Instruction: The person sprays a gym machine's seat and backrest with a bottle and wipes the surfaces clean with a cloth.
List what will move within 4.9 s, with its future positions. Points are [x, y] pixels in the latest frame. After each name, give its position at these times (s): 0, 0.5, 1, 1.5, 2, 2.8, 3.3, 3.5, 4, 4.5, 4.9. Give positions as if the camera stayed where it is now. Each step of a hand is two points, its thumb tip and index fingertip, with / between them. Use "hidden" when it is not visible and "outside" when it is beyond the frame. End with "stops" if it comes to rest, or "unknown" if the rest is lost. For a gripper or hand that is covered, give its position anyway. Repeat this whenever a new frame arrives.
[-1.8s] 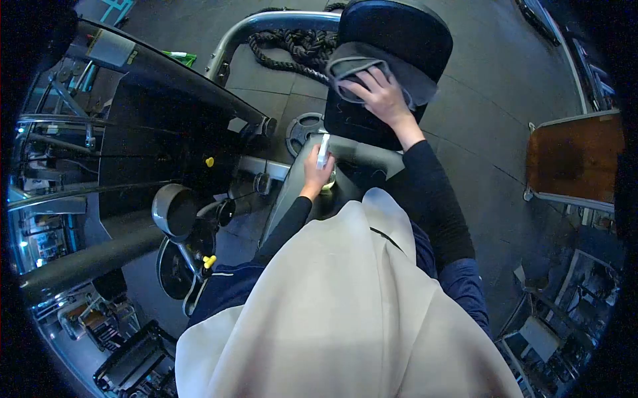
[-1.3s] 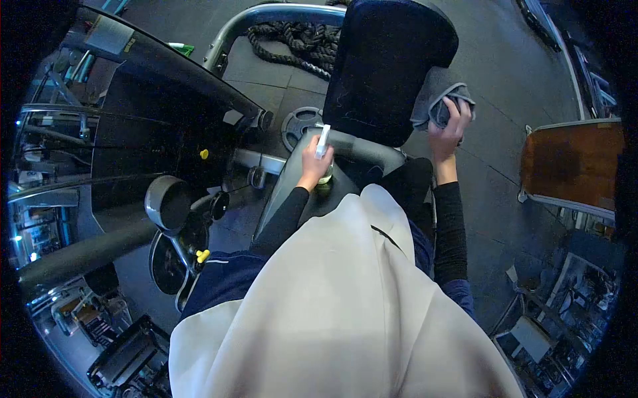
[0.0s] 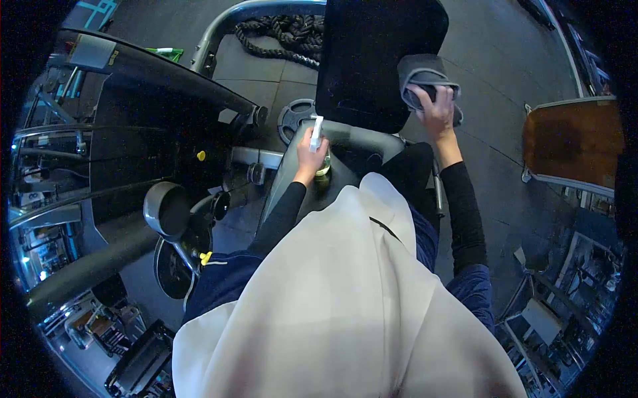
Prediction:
gray cleaning cloth: [427, 84] [348, 52] [441, 84] [404, 59] [388, 55] [349, 47] [407, 60] [436, 81] [363, 53] [414, 65] [454, 103]
clear spray bottle with white trigger: [319, 151] [318, 151] [318, 150] [319, 150] [319, 150] [319, 150] [319, 149] [320, 149] [320, 148] [320, 148] [342, 136]
left hand: [326, 139]/[319, 131] [324, 142]/[318, 136] [324, 139]/[318, 133] [324, 138]/[319, 132] [325, 140]/[318, 133] [326, 139]/[319, 132] [326, 138]/[319, 133] [325, 138]/[318, 131] [326, 138]/[319, 132] [323, 132]/[319, 128] [349, 118]/[351, 113]
right hand: [419, 102]/[407, 83] [319, 73]/[304, 67] [432, 100]/[428, 82] [383, 71]/[372, 58] [363, 72]/[346, 65] [320, 72]/[307, 67] [387, 77]/[372, 67] [424, 97]/[420, 81] [335, 70]/[315, 62] [394, 82]/[382, 68] [451, 105]/[478, 95]

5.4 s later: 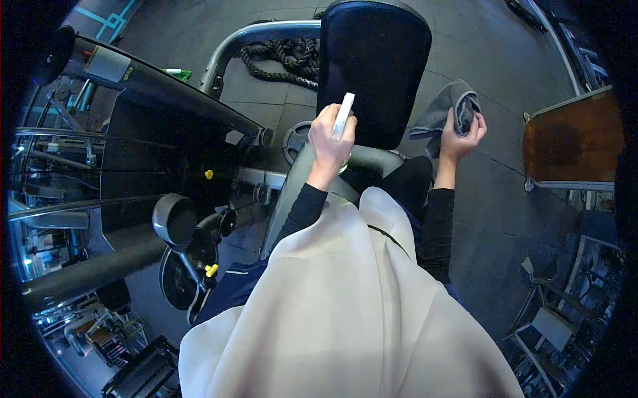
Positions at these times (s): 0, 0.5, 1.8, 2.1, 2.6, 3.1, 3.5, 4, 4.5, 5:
gray cleaning cloth: [448, 112] [446, 116] [447, 118] [444, 119] [444, 119] [379, 121] [364, 134] [355, 166] [401, 163] [406, 131]
clear spray bottle with white trigger: [341, 134] [342, 138] [327, 152] [346, 169] [351, 154] [354, 149] [359, 139] stops
left hand: [351, 119]/[349, 119] [347, 123]/[347, 123] [334, 136]/[330, 134] [356, 160]/[353, 152] [353, 163]/[340, 133] [383, 126]/[372, 103] [309, 117]/[333, 115] [304, 116]/[351, 135] [360, 169]/[382, 160] [378, 158]/[362, 122]
right hand: [451, 109]/[468, 110] [451, 110]/[465, 110] [453, 111]/[467, 110] [451, 112]/[465, 111] [452, 114]/[464, 112] [397, 117]/[391, 100] [399, 135]/[410, 97] [404, 158]/[379, 121] [427, 124]/[415, 130] [454, 130]/[450, 123]

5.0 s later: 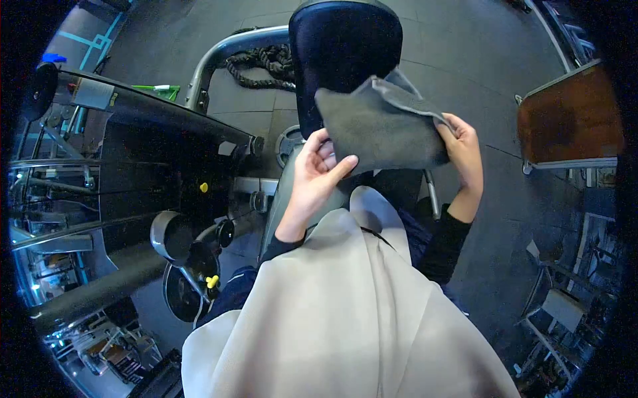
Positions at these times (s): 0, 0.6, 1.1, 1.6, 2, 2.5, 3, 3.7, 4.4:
gray cleaning cloth: [383, 127] [374, 147] [373, 150] [398, 158] [340, 145] [233, 123] [324, 162] [350, 184] [297, 166]
left hand: [354, 159]/[336, 125] [337, 158]/[282, 111] [329, 153]/[276, 112] [360, 168]/[356, 147] [292, 154]/[329, 143] [182, 180]/[205, 130] [294, 169]/[317, 143] [340, 149]/[355, 138] [247, 167]/[263, 148]
right hand: [435, 121]/[430, 114] [433, 125]/[421, 103] [416, 152]/[418, 132] [407, 140]/[416, 128] [305, 196]/[295, 169] [392, 142]/[398, 122] [350, 180]/[352, 143] [378, 171]/[360, 160] [355, 147]/[353, 140]

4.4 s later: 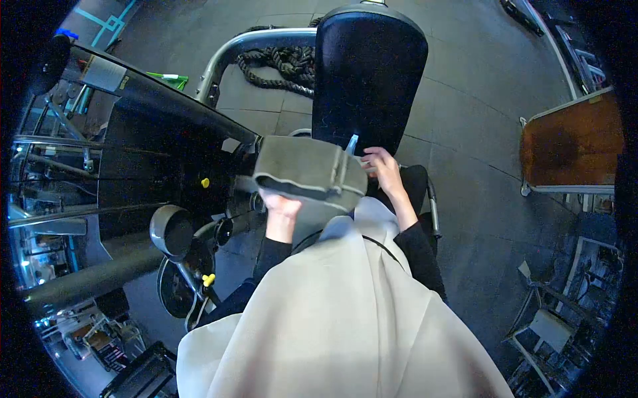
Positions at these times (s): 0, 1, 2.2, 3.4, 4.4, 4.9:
gray cleaning cloth: [309, 172] [372, 62] [351, 70] [321, 51] [355, 61] [336, 58]
clear spray bottle with white trigger: [352, 149] [364, 168] [382, 171] [377, 170] [373, 173] [386, 182]
left hand: [258, 169]/[276, 151] [391, 91]/[416, 64] [367, 85]/[382, 67] [341, 51]/[312, 30] [372, 71]/[373, 40] [348, 68]/[347, 39]
right hand: [367, 159]/[365, 152] [354, 178]/[362, 162] [358, 175]/[366, 158] [360, 170]/[365, 160] [365, 170]/[372, 159] [385, 173]/[390, 161]

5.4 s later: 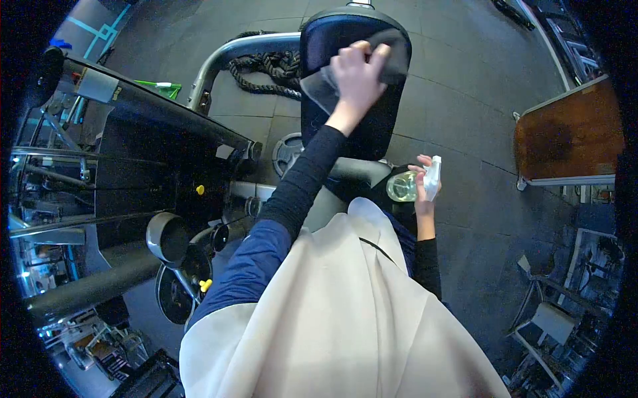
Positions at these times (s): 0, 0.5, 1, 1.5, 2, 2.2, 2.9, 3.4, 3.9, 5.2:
gray cleaning cloth: [359, 70] [307, 57] [371, 86] [316, 60] [360, 83] [319, 57] [377, 90] [350, 64] [335, 63] [299, 67]
clear spray bottle with white trigger: [415, 183] [405, 184] [393, 175] stops
left hand: [378, 81]/[385, 50] [321, 63]/[305, 40] [392, 95]/[407, 71] [328, 65]/[304, 44] [378, 90]/[397, 72] [332, 61]/[315, 38] [398, 94]/[419, 82] [366, 71]/[354, 41] [347, 66]/[352, 39] [308, 67]/[283, 53]
right hand: [421, 171]/[421, 161] [402, 167]/[403, 164] [385, 157]/[390, 155] stops

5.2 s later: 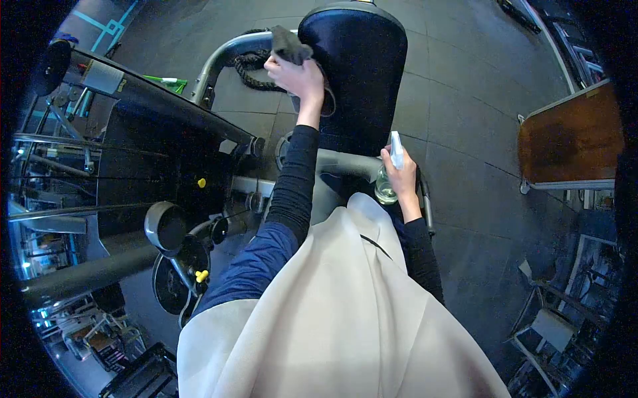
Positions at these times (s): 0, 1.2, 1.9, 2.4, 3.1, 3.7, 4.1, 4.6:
gray cleaning cloth: [296, 62] [280, 164] [292, 160] [295, 66] [311, 46] [385, 68] [302, 55] [374, 62]
clear spray bottle with white trigger: [391, 170] [374, 144] [356, 139] [402, 171] [395, 168] stops
left hand: [305, 61]/[280, 48] [279, 137]/[268, 130] [301, 148]/[292, 144] [311, 62]/[284, 57] [322, 53]/[311, 35] [407, 64]/[415, 55] [306, 50]/[281, 37] [387, 62]/[397, 51]
right hand: [383, 151]/[389, 149] [367, 121]/[369, 121] [343, 118]/[349, 122] [403, 149]/[403, 146] [393, 147]/[400, 139] stops

